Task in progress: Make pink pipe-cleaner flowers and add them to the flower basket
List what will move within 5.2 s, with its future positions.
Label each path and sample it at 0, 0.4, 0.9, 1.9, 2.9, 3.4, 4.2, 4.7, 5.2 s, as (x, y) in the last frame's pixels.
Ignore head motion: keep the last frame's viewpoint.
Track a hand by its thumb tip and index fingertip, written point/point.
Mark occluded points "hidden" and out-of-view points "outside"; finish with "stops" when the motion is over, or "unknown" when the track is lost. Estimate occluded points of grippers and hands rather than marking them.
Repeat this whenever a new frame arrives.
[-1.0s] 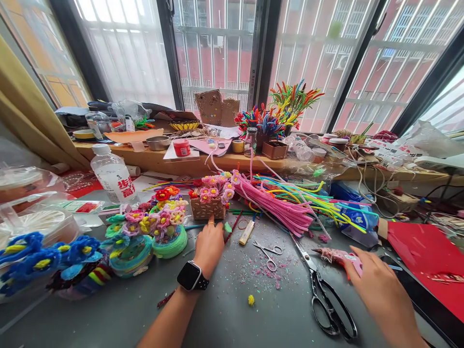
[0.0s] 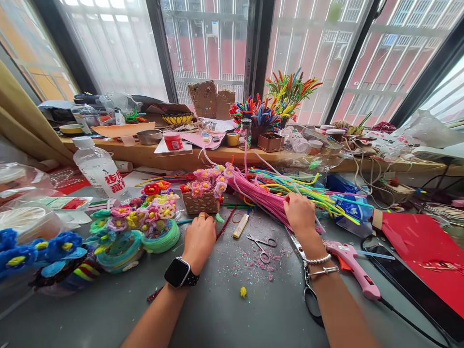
pink pipe cleaner: hidden hidden (277, 195) (285, 185) (330, 170) (268, 195) (282, 189) (285, 226) (277, 233)
left hand: (212, 223)/(211, 224) (212, 225)/(209, 229) (240, 220)/(241, 210) (257, 199)/(269, 191) (262, 195)/(262, 184) (227, 200)/(232, 197) (234, 204)/(237, 200) (251, 217)/(248, 212) (259, 223)/(257, 217)
right hand: (288, 201)/(287, 202) (283, 206)/(283, 207) (295, 201)/(293, 202) (309, 179)/(305, 183) (433, 168)/(407, 170) (336, 174)/(327, 180) (306, 181)/(304, 184) (274, 198)/(268, 207) (260, 216)/(259, 226)

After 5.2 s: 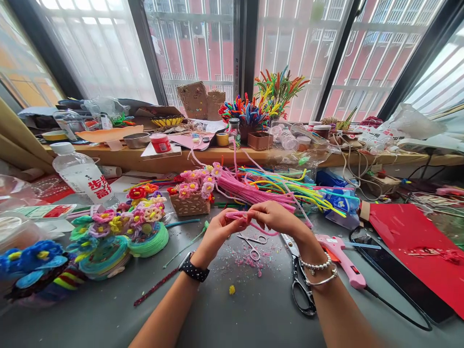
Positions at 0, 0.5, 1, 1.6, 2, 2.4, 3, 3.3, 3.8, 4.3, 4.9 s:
pink pipe cleaner: (265, 230) (247, 219) (259, 229) (244, 244) (232, 247) (228, 228) (221, 219) (219, 223) (213, 223) (211, 224) (253, 216)
left hand: (246, 221)/(245, 216) (237, 212)/(241, 211) (237, 213)/(240, 207) (231, 209)/(233, 202) (224, 206)/(225, 201) (218, 204)/(221, 202) (216, 201)/(223, 216) (203, 198)/(208, 216) (190, 197)/(196, 216) (188, 198)/(194, 215) (255, 216)/(259, 216)
right hand: (248, 215)/(247, 225) (247, 214)/(249, 224) (247, 209)/(242, 218) (239, 211)/(239, 221) (228, 217)/(226, 223) (222, 239)/(219, 233) (222, 231)/(226, 241) (224, 232)/(226, 245) (227, 230)/(233, 238) (226, 232)/(234, 237) (278, 204)/(277, 199)

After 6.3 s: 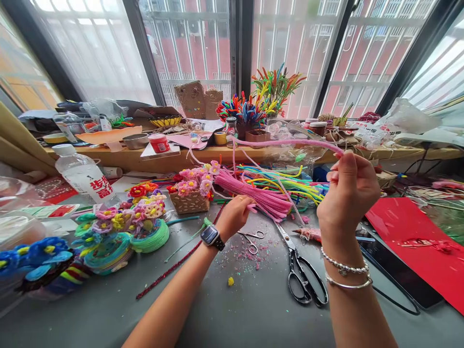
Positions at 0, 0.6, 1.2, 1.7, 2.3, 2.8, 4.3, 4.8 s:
pink pipe cleaner: (252, 207) (210, 226) (210, 228) (214, 231) (217, 227) (217, 216) (226, 234) (229, 236)
pink pipe cleaner: (290, 142) (244, 203) (250, 200) (265, 191) (252, 217) (232, 227) (239, 224) (249, 204)
left hand: (249, 206)/(256, 204) (212, 194)/(224, 194) (218, 203)/(232, 205) (230, 214)/(237, 216) (227, 200)/(235, 204) (235, 204)/(236, 203) (247, 211)/(246, 223) (245, 207)/(253, 219)
right hand: (346, 157)/(337, 161) (290, 179)/(289, 180) (294, 177)/(297, 179) (298, 170)/(292, 168) (250, 188)/(247, 190) (235, 200)/(239, 203) (242, 191)/(240, 201) (264, 177)/(263, 185)

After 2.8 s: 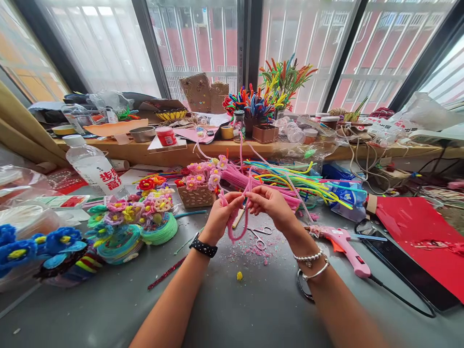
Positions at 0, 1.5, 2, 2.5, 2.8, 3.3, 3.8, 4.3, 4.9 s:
pink pipe cleaner: (226, 211) (236, 229) (239, 231) (240, 239) (237, 241) (236, 246) (236, 241) (240, 239) (237, 231)
pink pipe cleaner: (241, 222) (250, 220) (259, 200) (265, 203) (266, 202) (267, 206) (265, 202) (243, 221) (248, 203)
left hand: (245, 199)/(245, 198) (258, 206)/(256, 218) (255, 202)/(263, 214) (255, 206)/(271, 216) (259, 216)/(268, 217) (264, 230)/(267, 231) (257, 210)/(264, 216) (240, 192)/(254, 202) (258, 209)/(260, 212)
right hand: (245, 195)/(249, 198) (253, 186)/(250, 196) (276, 172)/(274, 180) (288, 167)/(283, 180) (286, 167)/(284, 178) (280, 171)/(277, 179) (280, 172)/(272, 173) (238, 210)/(238, 212) (250, 198)/(252, 193)

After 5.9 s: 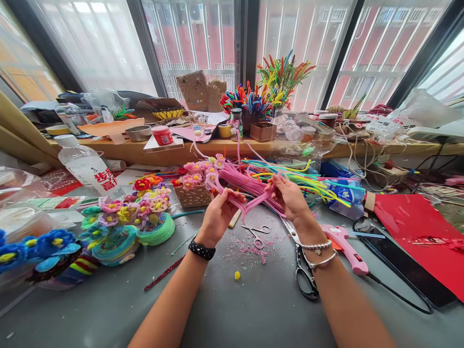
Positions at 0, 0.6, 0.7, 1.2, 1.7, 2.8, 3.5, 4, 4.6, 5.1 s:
pink pipe cleaner: (226, 195) (229, 194) (231, 194) (230, 191) (230, 190) (228, 187) (228, 188) (227, 187) (227, 191) (235, 191)
pink pipe cleaner: (257, 200) (252, 185) (247, 187) (240, 190) (247, 186) (248, 184) (254, 185) (253, 186) (251, 185) (251, 194)
left hand: (229, 189)/(234, 194) (234, 192)/(239, 191) (237, 193)/(242, 190) (245, 200)/(248, 194) (247, 200)/(254, 196) (249, 201)/(242, 194) (250, 203)/(244, 199) (248, 203)/(243, 199) (247, 202)/(245, 201) (246, 199)/(248, 206)
right hand: (272, 175)/(270, 182) (248, 196)/(247, 197) (245, 199)/(246, 198) (237, 215)/(232, 201) (244, 217)/(245, 225) (247, 205)/(247, 208) (254, 189)/(252, 199) (251, 191)/(250, 196) (264, 183)/(259, 186) (253, 186)/(252, 191)

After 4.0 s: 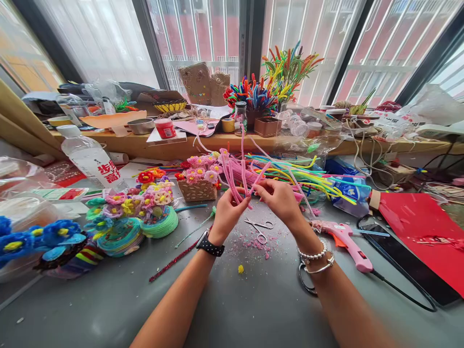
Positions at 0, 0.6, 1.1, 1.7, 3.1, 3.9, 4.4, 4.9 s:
pink pipe cleaner: (231, 182) (231, 186) (240, 186) (229, 186) (229, 185) (240, 193) (246, 189) (236, 188)
pink pipe cleaner: (257, 181) (256, 180) (256, 188) (253, 184) (254, 184) (259, 185) (283, 173) (285, 141)
left hand: (252, 198)/(247, 194) (252, 197)/(249, 196) (251, 194)/(252, 201) (251, 196)/(247, 197) (251, 196)/(250, 201) (244, 187)/(250, 200) (247, 188)/(242, 208) (245, 190)/(243, 197)
right hand: (256, 186)/(254, 191) (269, 178)/(264, 181) (258, 181)/(257, 186) (253, 183)/(252, 190) (285, 167)/(286, 176) (264, 178)/(268, 188) (298, 161)/(298, 173) (296, 164)/(294, 159)

